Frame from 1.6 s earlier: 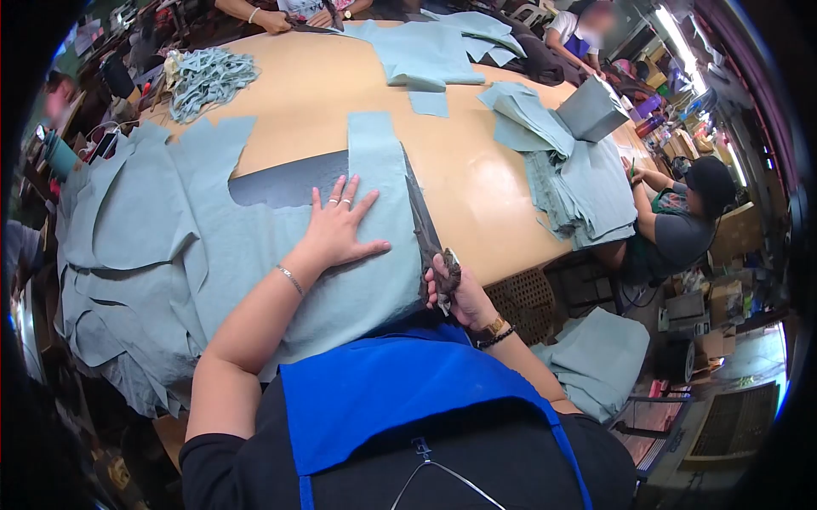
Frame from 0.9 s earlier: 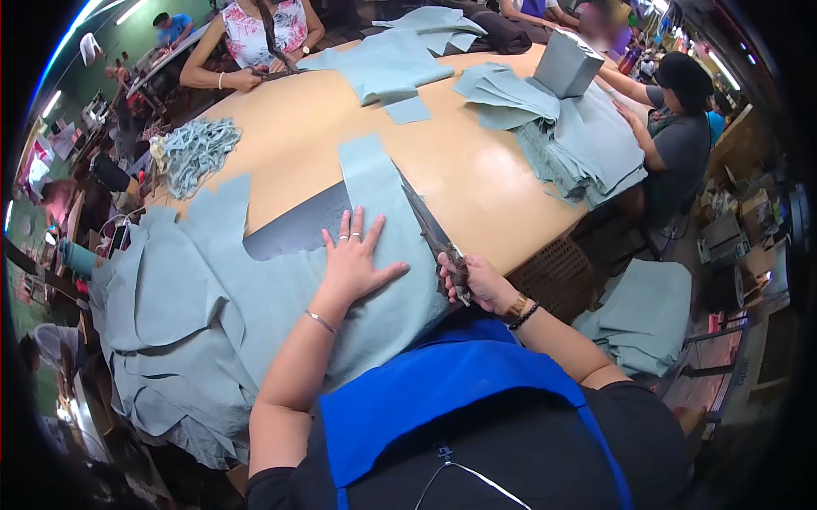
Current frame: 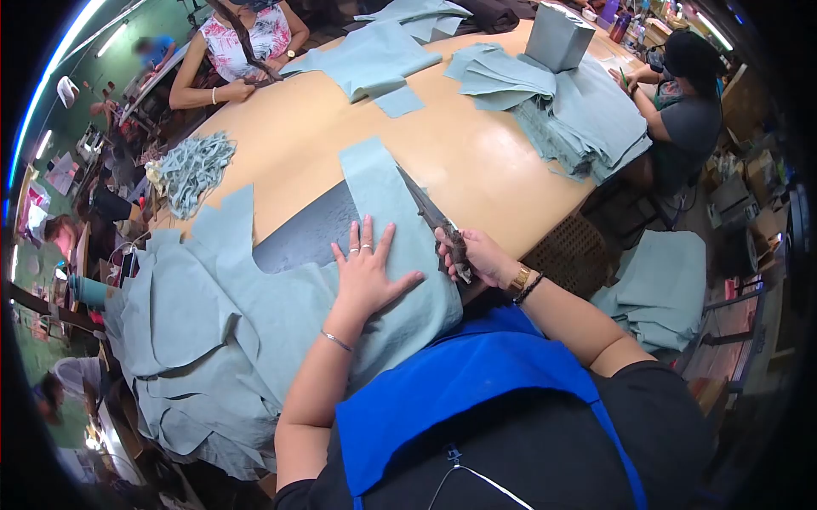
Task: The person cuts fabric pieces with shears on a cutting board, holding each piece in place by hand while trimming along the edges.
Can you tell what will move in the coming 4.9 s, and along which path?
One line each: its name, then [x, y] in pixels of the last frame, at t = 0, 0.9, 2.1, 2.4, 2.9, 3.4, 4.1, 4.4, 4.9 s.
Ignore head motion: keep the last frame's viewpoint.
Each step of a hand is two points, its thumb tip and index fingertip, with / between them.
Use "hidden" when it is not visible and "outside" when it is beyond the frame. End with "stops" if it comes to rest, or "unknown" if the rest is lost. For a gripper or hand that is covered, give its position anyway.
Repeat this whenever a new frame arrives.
large metal shears: [446, 231] [435, 221] [425, 206] [424, 200] [538, 177] [509, 247] [489, 282] stops
pale blue-green fabric panel: [325, 306] hidden hidden [322, 313] [321, 285] [271, 283] [270, 292] stops
right hand: [439, 231]/[446, 252] [429, 228]/[437, 247] [419, 210]/[427, 228] [424, 202]/[426, 222] [549, 175]/[535, 187] [514, 268]/[521, 278] [495, 292]/[502, 308] [488, 300]/[495, 310] [495, 301]/[503, 310]

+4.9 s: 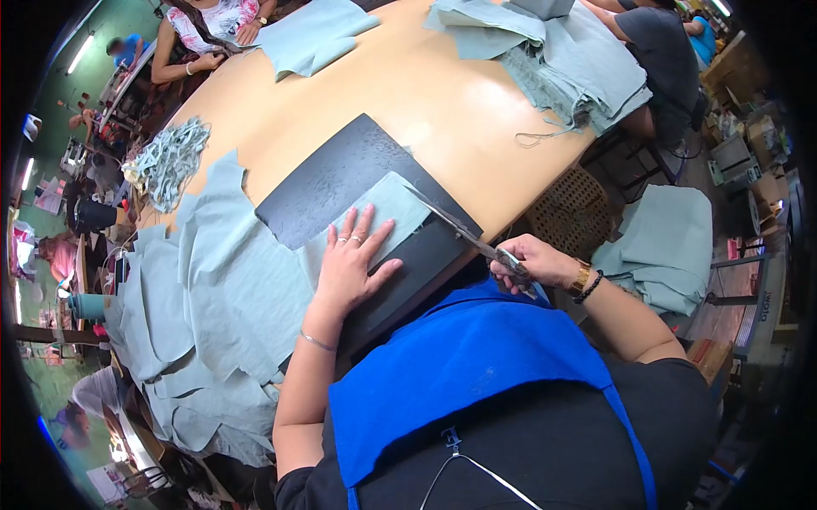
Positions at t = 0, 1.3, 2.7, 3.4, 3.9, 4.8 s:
large metal shears: [480, 245] [476, 242] [503, 193] [498, 213] [474, 262] [467, 264]
pale blue-green fabric panel: [249, 278] [251, 272] [236, 256] [239, 181] [245, 197] [253, 194]
left hand: [399, 264]/[390, 222] [410, 274]/[401, 231] [303, 268]/[264, 253] [285, 225]/[250, 190] [357, 294]/[357, 264] [397, 313]/[374, 261]
right hand: [491, 268]/[500, 277] [486, 264]/[491, 272] [517, 205]/[513, 225] [516, 233]/[519, 245] [505, 283]/[513, 285] [498, 287]/[507, 286]

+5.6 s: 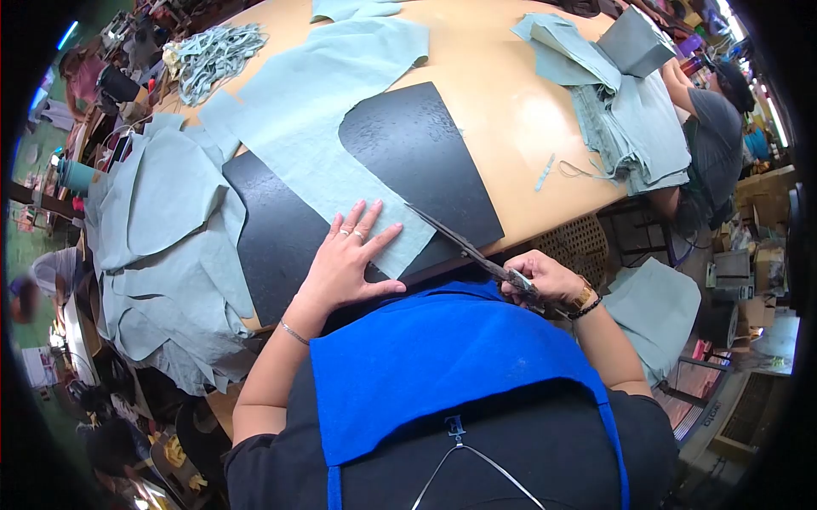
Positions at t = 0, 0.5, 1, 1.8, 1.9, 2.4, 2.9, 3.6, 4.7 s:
large metal shears: [480, 259] [478, 258] [469, 253] [461, 251] [457, 249] [454, 248] [450, 246] [448, 246] [456, 249]
pale blue-green fabric panel: [304, 105] [308, 108] [316, 114] [325, 128] [326, 129] [331, 133] [336, 138] [334, 133] hidden
left hand: [404, 291]/[400, 227] [411, 299]/[408, 234] [404, 268]/[392, 209] [387, 246]/[336, 179] unknown
right hand: [503, 289]/[509, 294] [500, 286]/[501, 291] [490, 286]/[496, 287] [484, 282]/[485, 286] [479, 278]/[479, 282] [477, 277]/[475, 279] [472, 275]/[475, 280] [468, 278]/[468, 281] [473, 275]/[478, 282]

